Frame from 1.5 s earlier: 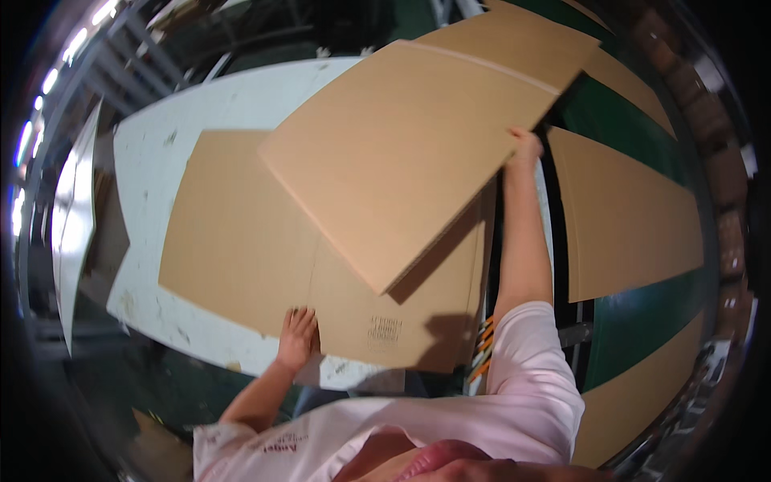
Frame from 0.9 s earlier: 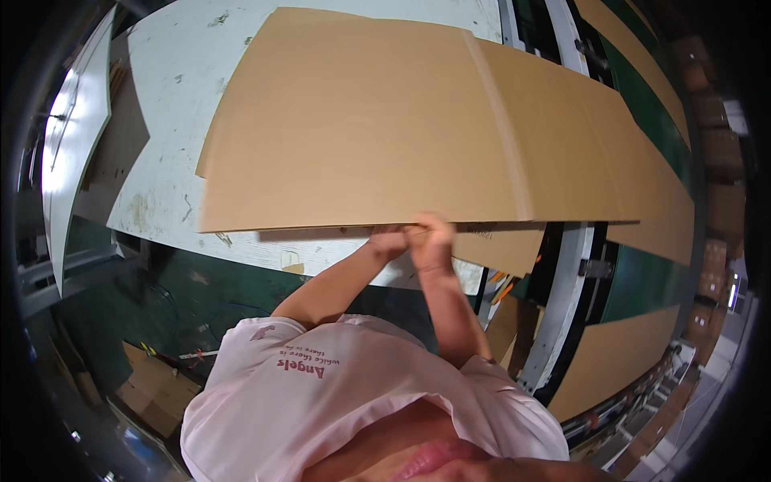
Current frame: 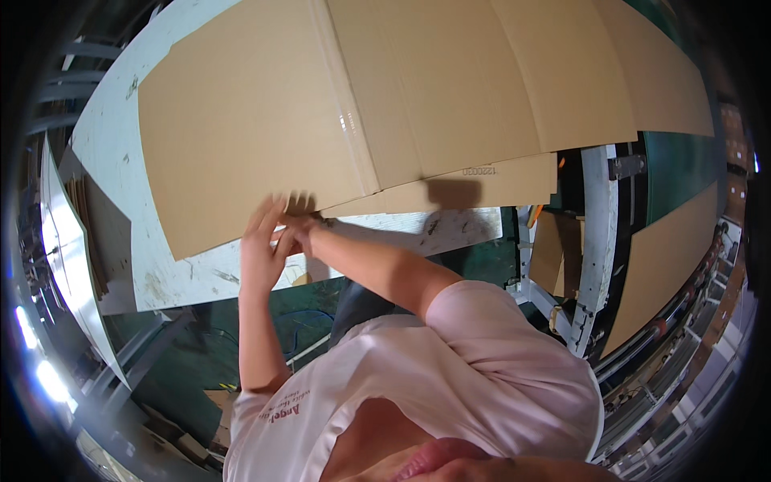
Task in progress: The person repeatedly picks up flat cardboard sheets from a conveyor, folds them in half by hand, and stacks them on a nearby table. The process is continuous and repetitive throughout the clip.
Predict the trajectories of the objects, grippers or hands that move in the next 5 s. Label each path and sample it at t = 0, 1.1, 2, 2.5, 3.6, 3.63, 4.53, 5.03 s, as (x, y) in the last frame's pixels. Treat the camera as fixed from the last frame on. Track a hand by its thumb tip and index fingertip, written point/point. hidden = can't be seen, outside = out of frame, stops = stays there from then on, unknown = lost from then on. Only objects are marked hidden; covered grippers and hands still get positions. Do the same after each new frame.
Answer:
brown cardboard sheet: (385, 96) (374, 129) (346, 139) (346, 114) (344, 93) (345, 92) (381, 87) (365, 118)
left hand: (290, 229)/(281, 201) (355, 209)/(338, 170) (304, 124)/(284, 104) (303, 125)/(280, 107) (303, 133)/(278, 113) (303, 134)/(278, 115) outside (347, 12)/(329, 9)
right hand: (275, 211)/(271, 218) (561, 192)/(570, 179) (368, 205)/(354, 197) (369, 212)/(369, 207) (342, 2)/outside (339, 3)/outside (439, 202)/(486, 201) (460, 206)/(461, 206)

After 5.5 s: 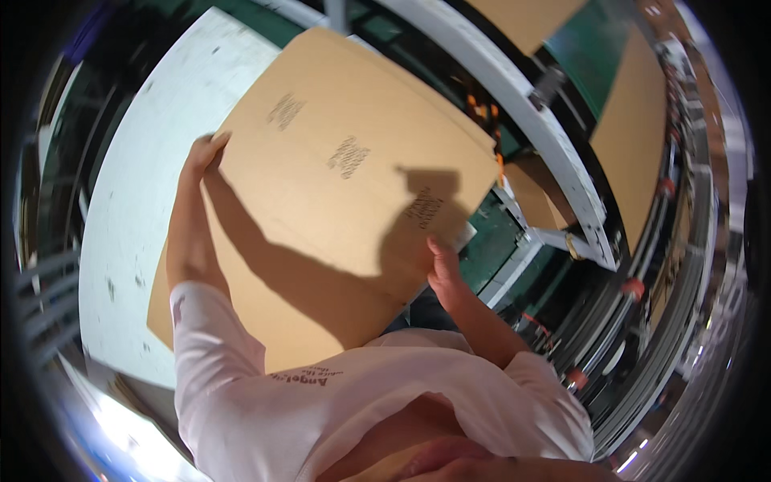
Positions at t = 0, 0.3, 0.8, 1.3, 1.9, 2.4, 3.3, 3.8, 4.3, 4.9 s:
brown cardboard sheet: (313, 223) (318, 229) (316, 248) (335, 277) (298, 244) (307, 224) (298, 218) (303, 224) (306, 242) (406, 226)
brown cardboard sheet: (524, 14) (524, 14) (524, 14) (524, 14) (524, 14) (524, 14) outside outside hidden (309, 152)
folded brown cardboard sheet: hidden hidden hidden (337, 383) hidden hidden (433, 92) stops
left hand: (229, 135)/(224, 141) (236, 137)/(218, 131) (402, 298)/(372, 280) (400, 295)/(373, 283) (415, 301)/(390, 286) (410, 300)/(387, 289) (388, 320)/(363, 302) (384, 310)/(362, 293) (389, 292)/(371, 278) (390, 289)/(373, 275)
right hand: (429, 237)/(428, 227) (436, 236)/(439, 225) (430, 220)/(427, 222) (407, 259)/(391, 243) (218, 144)/(208, 135) (235, 151)/(221, 129) outside outside unknown

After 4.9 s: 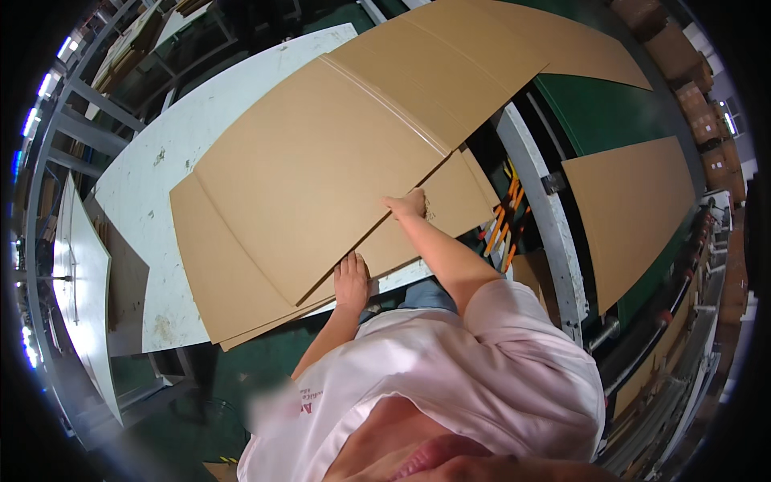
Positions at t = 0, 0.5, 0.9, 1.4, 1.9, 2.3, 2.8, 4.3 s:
brown cardboard sheet: (404, 235) (392, 229) (355, 236) (276, 313) hidden hidden hidden hidden
brown cardboard sheet: (367, 127) (353, 123) (336, 123) (351, 194) (387, 183) (387, 187) (386, 190) (346, 178)
left hand: (365, 279)/(359, 256) (369, 295)/(356, 267) (369, 288)/(359, 261) (375, 290)/(367, 278) (335, 291)/(329, 257) (335, 293)/(327, 261) (345, 286)/(332, 255) (366, 272)/(358, 247)
right hand: (387, 199)/(409, 195) (427, 119)/(431, 114) (392, 116)/(400, 109) (377, 267)/(380, 260) (375, 278)/(383, 282) (559, 211)/(550, 216) (566, 188)/(578, 174) (421, 255)/(402, 236)

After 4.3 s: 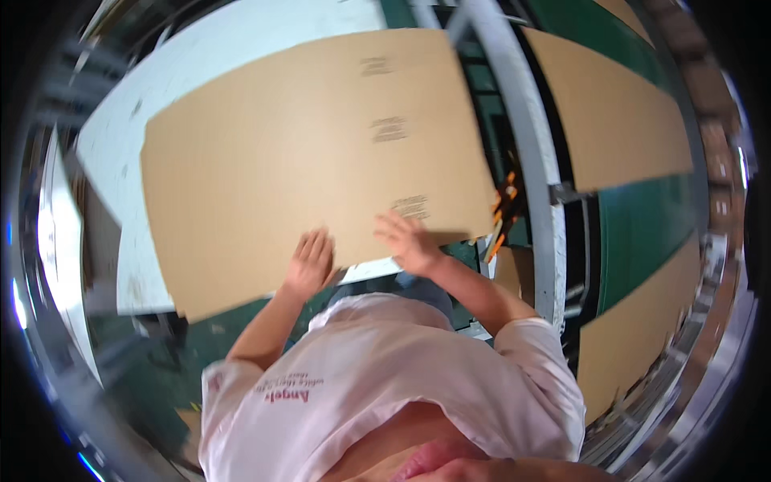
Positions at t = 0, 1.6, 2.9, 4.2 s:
brown cardboard sheet: (319, 163) (283, 191) (454, 246) hidden
brown cardboard sheet: (614, 120) (616, 134) (330, 182) (333, 193)
left hand: (337, 271)/(329, 243) (336, 266)/(331, 240) (347, 273)/(337, 248) (341, 291)/(313, 255)

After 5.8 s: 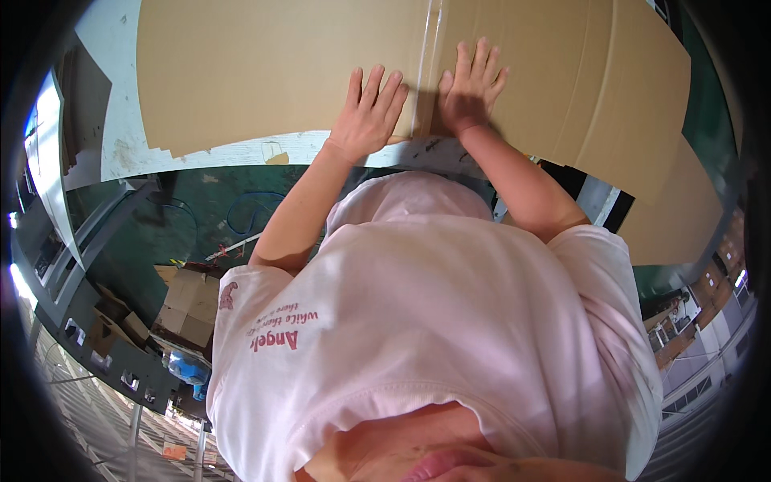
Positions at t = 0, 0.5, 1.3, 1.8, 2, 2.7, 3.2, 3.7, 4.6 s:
brown cardboard sheet: (416, 66) (421, 80) (431, 67) (471, 39) (484, 35) (439, 34) (390, 30) (419, 26) outside
left hand: (401, 121)/(401, 84) (395, 110)/(405, 90) (374, 117)/(393, 93) (363, 122)/(378, 91) (364, 118)/(380, 87) (374, 118)/(388, 85) (378, 121)/(390, 89) (316, 15)/(291, 3) (322, 22)/(297, 4)
right hand: (444, 73)/(460, 44) (456, 68)/(464, 44) (452, 64)/(460, 41) (557, 122)/(591, 124) (619, 184)/(614, 183) (628, 198)/(649, 186) (457, 120)/(439, 92) (401, 137)/(395, 122) outside

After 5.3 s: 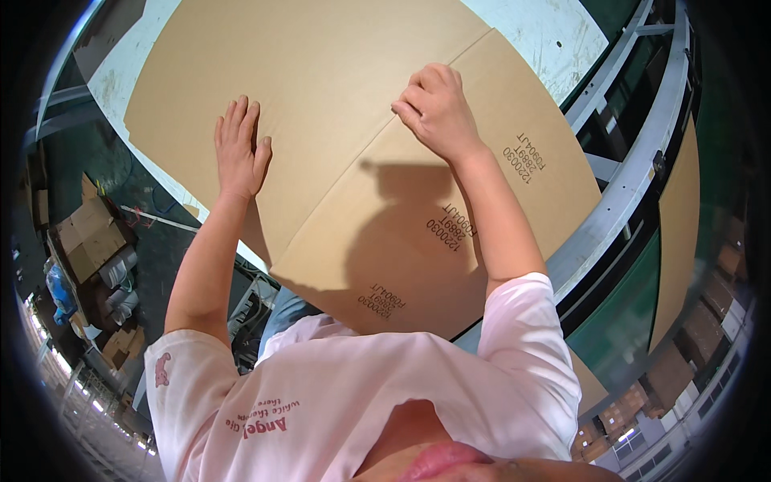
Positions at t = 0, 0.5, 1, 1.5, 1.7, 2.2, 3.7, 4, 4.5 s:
brown cardboard sheet: (355, 145) (344, 152) (309, 157) (283, 175) (288, 171) (358, 157) (357, 139) (341, 153) hidden
brown cardboard sheet: (587, 386) (587, 386) (587, 386) (587, 386) (587, 386) (587, 386) (525, 392) (550, 364) (330, 177)
left hand: (265, 137)/(256, 103) (267, 130)/(257, 97) (244, 126)/(229, 98) (262, 117)/(249, 87) (262, 121)/(252, 92) (284, 194)/(293, 181) (280, 191)/(284, 176) (290, 209)/(291, 199) (288, 252)/(302, 233)
right hand: (397, 107)/(411, 105) (477, 49)/(512, 39) (414, 59)/(433, 36) (279, 255)/(283, 237) (276, 251)/(282, 233) (388, 319)/(396, 316) (482, 400)/(481, 396) (498, 396)/(507, 391) (174, 225)/(170, 211)

